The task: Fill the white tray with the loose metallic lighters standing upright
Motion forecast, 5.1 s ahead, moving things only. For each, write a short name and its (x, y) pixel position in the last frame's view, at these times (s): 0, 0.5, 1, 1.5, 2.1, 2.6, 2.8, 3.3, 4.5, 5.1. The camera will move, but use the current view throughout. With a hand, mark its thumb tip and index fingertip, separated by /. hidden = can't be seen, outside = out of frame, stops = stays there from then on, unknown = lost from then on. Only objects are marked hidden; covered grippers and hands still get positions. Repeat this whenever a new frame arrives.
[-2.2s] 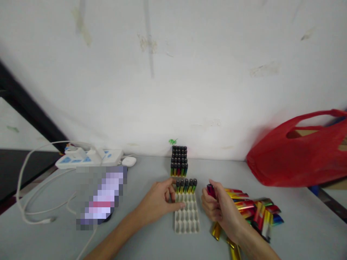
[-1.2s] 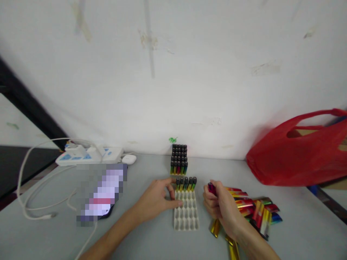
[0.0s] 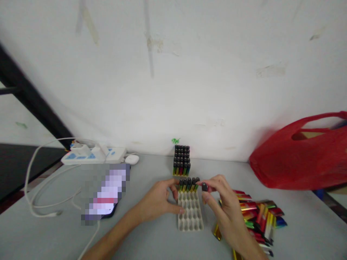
magenta and gold metallic lighter: (205, 193) (186, 200) (183, 197) (183, 197) (182, 193) stops
red and gold metallic lighter: (238, 192) (238, 192) (238, 192) (238, 192) (238, 192) (228, 190) (225, 189) (210, 184) (207, 184) (216, 191)
left hand: (187, 216)/(185, 191) (189, 215)/(184, 194) (189, 217)/(184, 197) (188, 216)/(184, 197) (189, 217)/(184, 198) (188, 217)/(184, 197) stops
right hand: (204, 191)/(200, 186) (189, 209)/(183, 196) (188, 204)/(184, 191) (188, 205)/(183, 192) (204, 192)/(201, 183) (217, 189)/(225, 183) (211, 191)/(214, 181) (206, 187)/(210, 178) (205, 182)/(205, 190) (213, 176)/(215, 199)

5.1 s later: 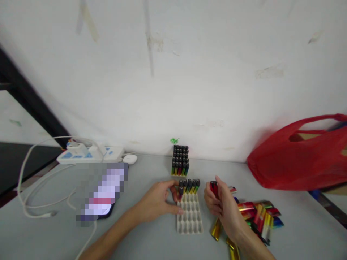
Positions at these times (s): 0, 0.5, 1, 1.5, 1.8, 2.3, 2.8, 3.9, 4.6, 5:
red and gold metallic lighter: (214, 191) (214, 194) (213, 194) (212, 193) (211, 194) (210, 194) (213, 193) (187, 197) (186, 195) (186, 194)
right hand: (211, 177)/(214, 199) (207, 183)/(214, 201) (207, 182)/(214, 202) (207, 182)/(212, 202) (206, 180)/(211, 202) (205, 182)/(209, 202) (207, 182)/(212, 200) (187, 203)/(186, 194) (190, 199)/(187, 189) (191, 199)/(187, 188)

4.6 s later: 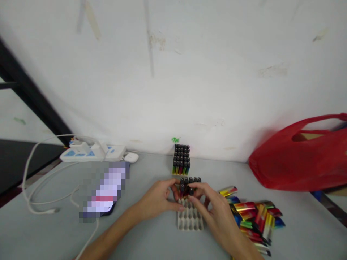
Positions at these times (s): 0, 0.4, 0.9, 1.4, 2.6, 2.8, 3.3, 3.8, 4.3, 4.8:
silver and gold metallic lighter: (228, 191) (228, 191) (228, 191) (228, 191) (206, 187) (205, 184) (214, 190) (216, 190) (214, 193) (212, 192)
left hand: (187, 213)/(183, 195) (188, 213)/(184, 194) (188, 212)/(184, 194) (187, 213)/(183, 194) (187, 213)/(183, 193) (187, 213)/(184, 193) (187, 212)/(185, 193) (186, 210)/(184, 185) (184, 205)/(185, 182) (185, 205)/(185, 182)
right hand: (190, 198)/(188, 188) (192, 197)/(188, 186) (196, 193)/(193, 185) (220, 185)/(228, 181) (209, 186)/(206, 172) (205, 184)/(206, 172) (210, 177)/(207, 176) (212, 174)/(206, 186) (211, 175)/(211, 195) (208, 179)/(213, 202)

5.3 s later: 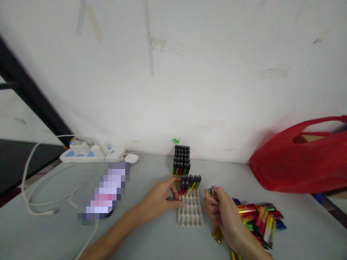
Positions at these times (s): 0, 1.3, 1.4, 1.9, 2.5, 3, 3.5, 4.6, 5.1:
silver and gold metallic lighter: (214, 195) (213, 194) (212, 193) (195, 190) (194, 191) (191, 189) stops
blue and gold metallic lighter: (235, 201) (235, 201) (235, 201) (235, 201) (235, 201) (235, 201) hidden (216, 191) (210, 190)
right hand: (208, 186)/(214, 204) (212, 177)/(205, 194) (212, 179)/(205, 190) (197, 192)/(193, 188) (197, 195)/(192, 189) (198, 194)/(194, 182) (209, 188)/(206, 182) (215, 189)/(222, 193) (207, 189)/(208, 193)

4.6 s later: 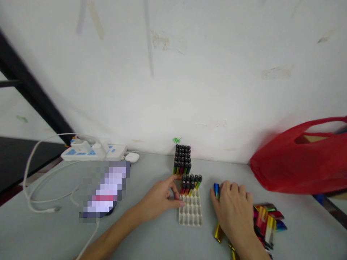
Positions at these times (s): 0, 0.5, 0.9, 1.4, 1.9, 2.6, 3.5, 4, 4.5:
blue and gold metallic lighter: (217, 191) (210, 189) (213, 190) (217, 192) (216, 195) (214, 195) (209, 190) (198, 190) (195, 189)
right hand: (215, 189)/(222, 193) (207, 188)/(208, 192) unknown

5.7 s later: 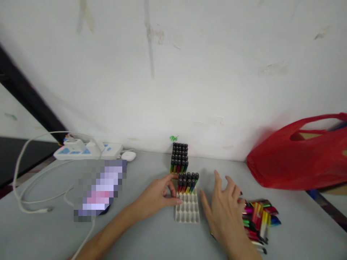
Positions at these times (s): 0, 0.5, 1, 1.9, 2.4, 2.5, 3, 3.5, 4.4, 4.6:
red and gold metallic lighter: hidden (231, 185) (217, 178) (205, 194) (209, 186) (213, 185) (209, 190) stops
right hand: (204, 188)/(214, 172) (208, 188)/(208, 173) (215, 185)/(213, 176) (203, 188)/(204, 178) (207, 179)/(209, 189) (207, 178)/(209, 189) (207, 175)/(207, 197) (205, 179)/(214, 198) (207, 177)/(212, 200) (205, 179)/(210, 201)

